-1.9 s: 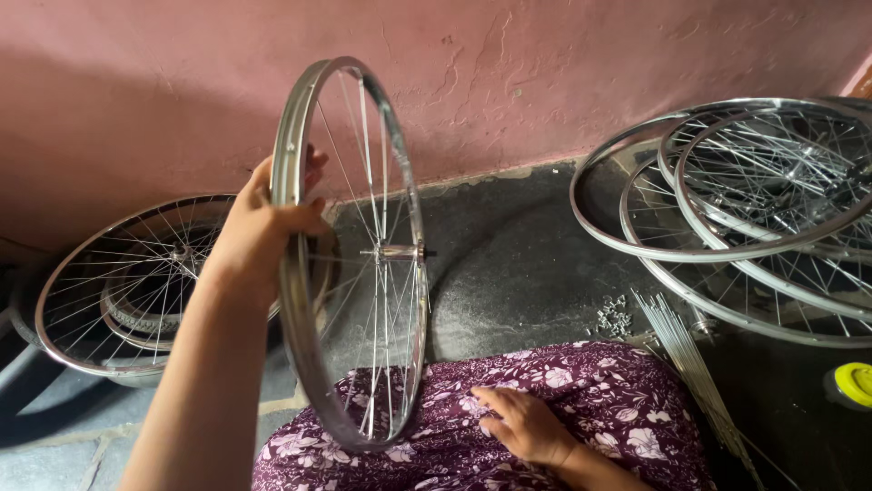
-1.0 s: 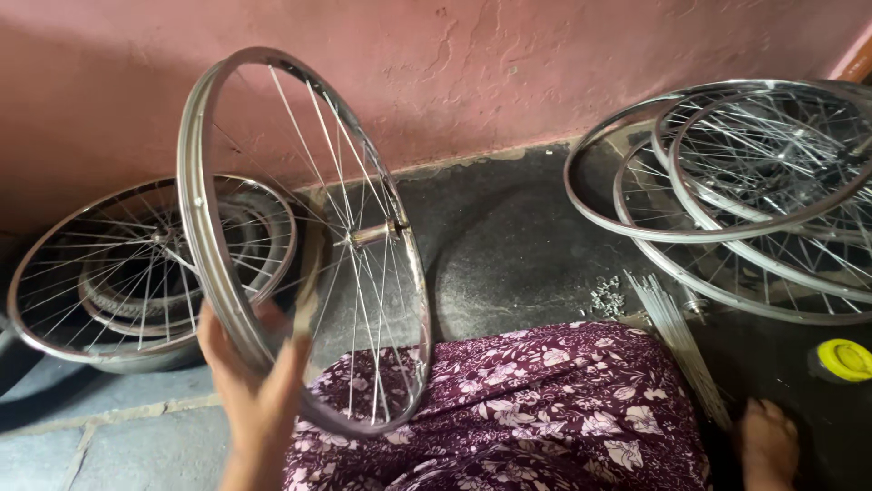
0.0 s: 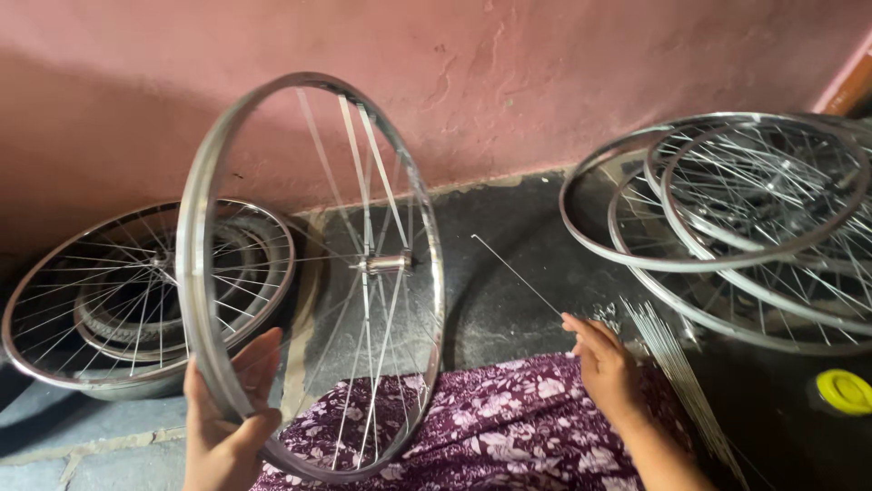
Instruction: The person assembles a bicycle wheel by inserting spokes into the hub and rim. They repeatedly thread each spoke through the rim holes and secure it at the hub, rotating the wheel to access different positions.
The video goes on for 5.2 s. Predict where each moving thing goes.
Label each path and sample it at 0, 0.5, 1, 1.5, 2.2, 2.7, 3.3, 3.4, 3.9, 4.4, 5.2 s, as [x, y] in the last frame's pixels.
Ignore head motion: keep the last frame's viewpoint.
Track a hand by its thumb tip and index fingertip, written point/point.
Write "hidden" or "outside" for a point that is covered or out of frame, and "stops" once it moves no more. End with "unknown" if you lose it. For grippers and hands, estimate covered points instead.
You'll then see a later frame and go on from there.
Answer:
partly laced silver bicycle wheel: [316, 273] [336, 250] [319, 249] [326, 250] [366, 254] [375, 257] [381, 260] stops
thin steel spoke: [523, 280] [537, 242] [509, 291] [520, 291] [497, 278] [490, 264] [487, 266] [484, 266] [347, 261] [354, 226] [369, 216]
left hand: [278, 413]/[211, 328] [244, 382]/[218, 285] [217, 387]/[184, 289] [230, 403]/[195, 302] [294, 393]/[266, 302] [322, 387]/[291, 303] [395, 260]/[403, 256] [406, 254]/[412, 255] [292, 251]/[296, 247] [312, 203]/[296, 194] [359, 194]/[369, 172]
right hand: [582, 340]/[568, 316] [533, 246]/[539, 241] [485, 283]/[480, 278] [481, 281]/[479, 279] [459, 269]/[463, 265] [445, 265]/[456, 250] [438, 275]/[448, 255] stops

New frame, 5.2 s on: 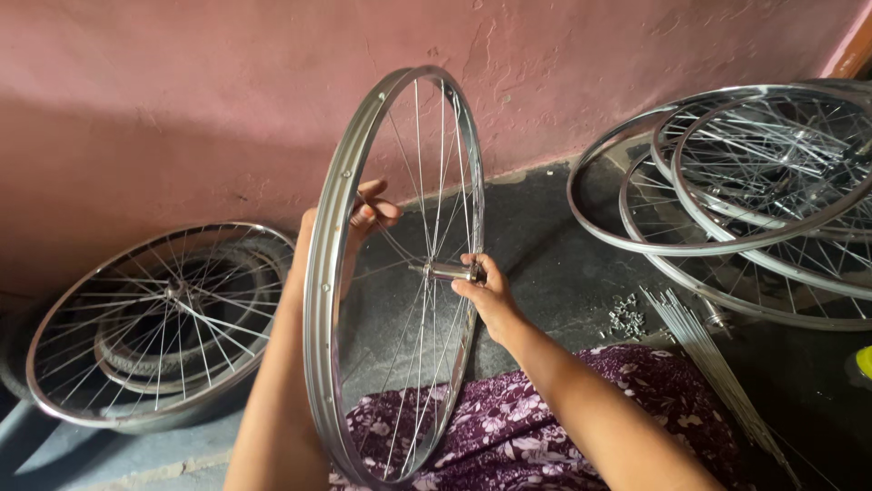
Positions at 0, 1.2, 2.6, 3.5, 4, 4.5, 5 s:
partly laced silver bicycle wheel: [395, 277] [397, 250] [334, 239] [331, 252] [326, 255] [323, 253] [370, 248]
left hand: [370, 208]/[377, 184] [348, 423]/[353, 383] [242, 305]/[248, 286] [243, 357]/[228, 314] [231, 360]/[218, 321] [228, 359]/[220, 322] [346, 355]/[327, 277]
right hand: [453, 284]/[462, 258] [464, 276]/[454, 268] [656, 361]/[662, 341] [585, 360]/[603, 294] [585, 327]/[584, 324] [629, 335]/[630, 328] [624, 325]/[626, 326]

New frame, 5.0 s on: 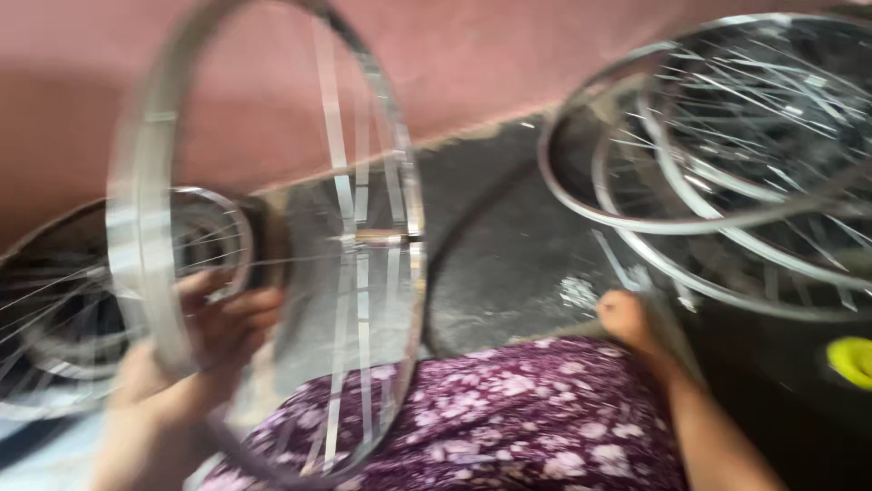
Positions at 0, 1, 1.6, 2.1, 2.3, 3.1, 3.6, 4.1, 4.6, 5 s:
partly laced silver bicycle wheel: [268, 239] [342, 247] [338, 253] [347, 253] [354, 251] [333, 255] [338, 254] [336, 255] [332, 259] [318, 266]
small silver spoke nipple: hidden hidden hidden hidden hidden hidden [410, 307] [402, 306] [388, 313] [395, 306]
left hand: [229, 372]/[220, 274] [440, 350]/[432, 308] [435, 322]/[443, 316] [422, 346]/[429, 343] [422, 309]/[426, 312] [408, 306]/[411, 312] [408, 299]/[420, 292] [410, 289]/[421, 281] [405, 289]/[417, 281] [404, 287]/[425, 279]
right hand: [594, 296]/[596, 296] [437, 429]/[439, 420] [441, 454]/[439, 445] [465, 460]/[465, 452] [457, 424]/[461, 432] [482, 411]/[487, 411] [422, 306]/[421, 298] [408, 310]/[403, 300] [403, 333]/[384, 321] [431, 334]/[392, 310]

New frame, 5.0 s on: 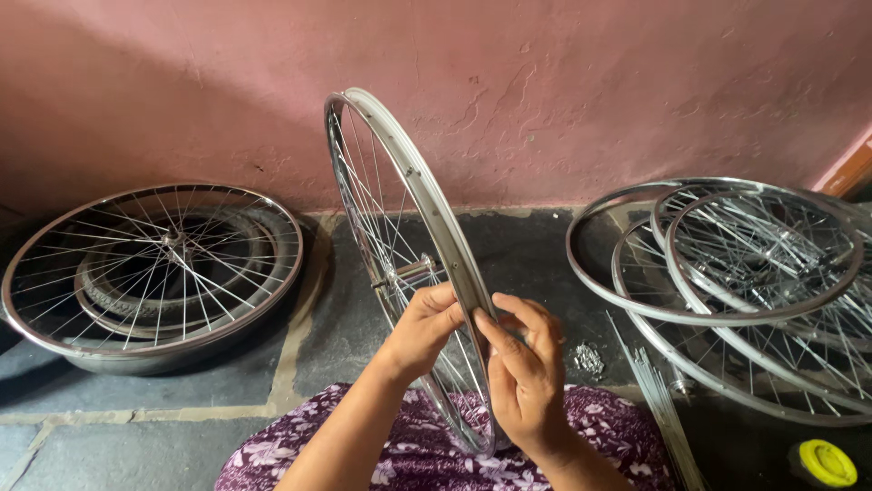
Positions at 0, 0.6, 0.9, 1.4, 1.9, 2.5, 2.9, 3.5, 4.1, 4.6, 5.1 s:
partly laced silver bicycle wheel: [411, 270] [427, 272] [414, 276] [408, 277] [403, 279] [359, 268] [361, 265] [367, 263] [336, 261] [358, 262] [338, 262]
thin steel spoke: hidden hidden hidden hidden hidden hidden hidden hidden hidden [692, 427] [524, 282]
left hand: [470, 306]/[485, 305] [473, 313]/[487, 313] [461, 319]/[472, 330] [459, 323]/[473, 325] [439, 325]/[449, 324] [348, 308]/[343, 287] [347, 395]/[333, 347] [349, 343]/[333, 270] [285, 421]/[276, 360] [296, 407]/[298, 338] [250, 382]/[247, 320]
right hand: [496, 344]/[478, 312] [477, 405]/[532, 336] [517, 375]/[469, 374] [493, 427]/[487, 391] [459, 456]/[496, 396] [424, 481]/[404, 417] [429, 388]/[425, 369] [664, 424]/[685, 410] [693, 463]/[697, 463] [666, 395]/[653, 382] [507, 285]/[496, 276]

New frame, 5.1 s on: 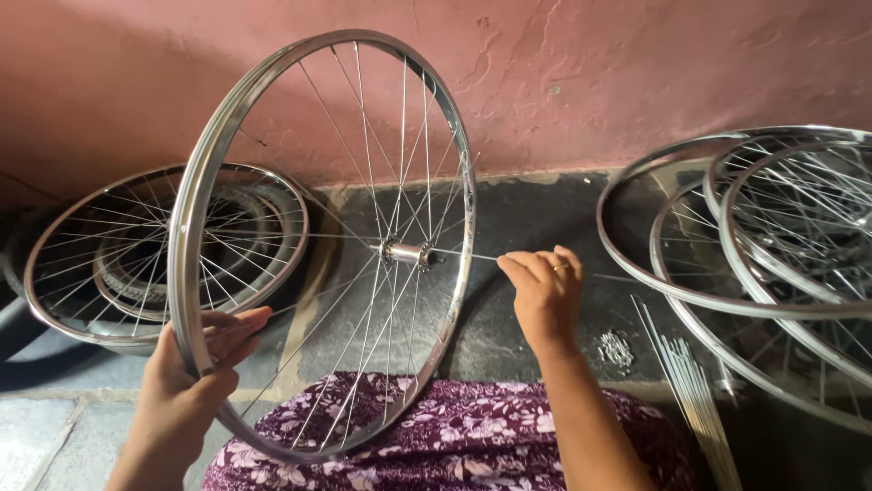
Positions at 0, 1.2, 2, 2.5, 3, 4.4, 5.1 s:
partly laced silver bicycle wheel: [324, 248] [323, 251] [318, 251] [317, 251] [318, 250] [334, 247] [373, 249]
thin steel spoke: [537, 266] [511, 281] [531, 265] [548, 251] [564, 240] [495, 272] [458, 264]
left hand: [232, 379]/[226, 315] [225, 405]/[221, 331] [224, 404]/[217, 332] [226, 403]/[219, 334] [228, 404]/[220, 332] [244, 411]/[240, 342] [304, 289]/[341, 275]
right hand: [517, 269]/[504, 259] [511, 281]/[499, 265] [530, 266]/[519, 256] [571, 262]/[560, 247] [573, 266]/[563, 237] [501, 281]/[485, 270] [445, 274]/[440, 258]

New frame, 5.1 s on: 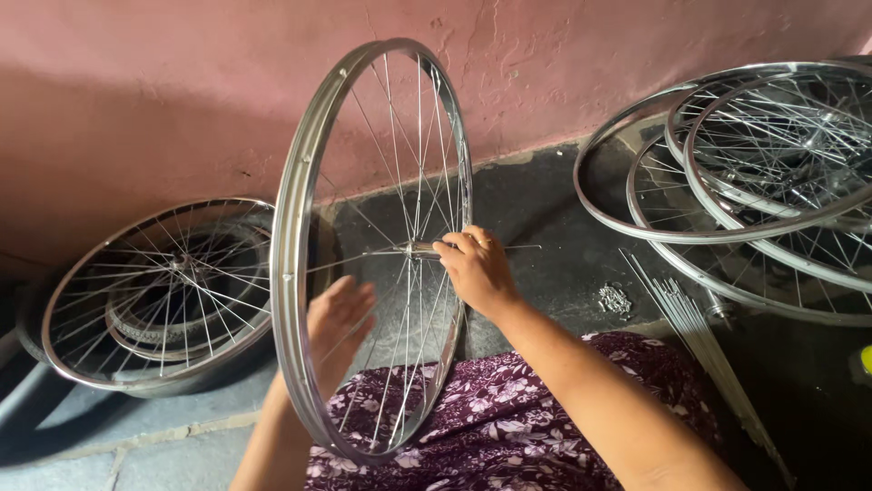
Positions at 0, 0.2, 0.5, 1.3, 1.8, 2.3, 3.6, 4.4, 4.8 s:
partly laced silver bicycle wheel: [375, 251] [385, 251] [398, 254] [389, 250] [379, 249] [357, 237] [382, 239] [349, 238] [359, 213]
thin steel spoke: [456, 250] [450, 250] [397, 251] [355, 224] [359, 211] [333, 217] hidden hidden hidden
left hand: [320, 297]/[350, 280] [374, 255]/[385, 251] [354, 243]/[358, 239] [360, 198]/[309, 211] [342, 195]/[347, 194] [301, 205]/[313, 213] [346, 415]/[346, 366] [287, 366]/[290, 344] [305, 284]/[304, 265]
right hand: [446, 261]/[439, 247] [452, 254]/[437, 245] [455, 263]/[442, 235] [442, 263]/[442, 227] [439, 264]/[437, 234] [425, 263]/[424, 249] [451, 250]/[440, 241] [553, 263]/[548, 229] [628, 325]/[624, 305]

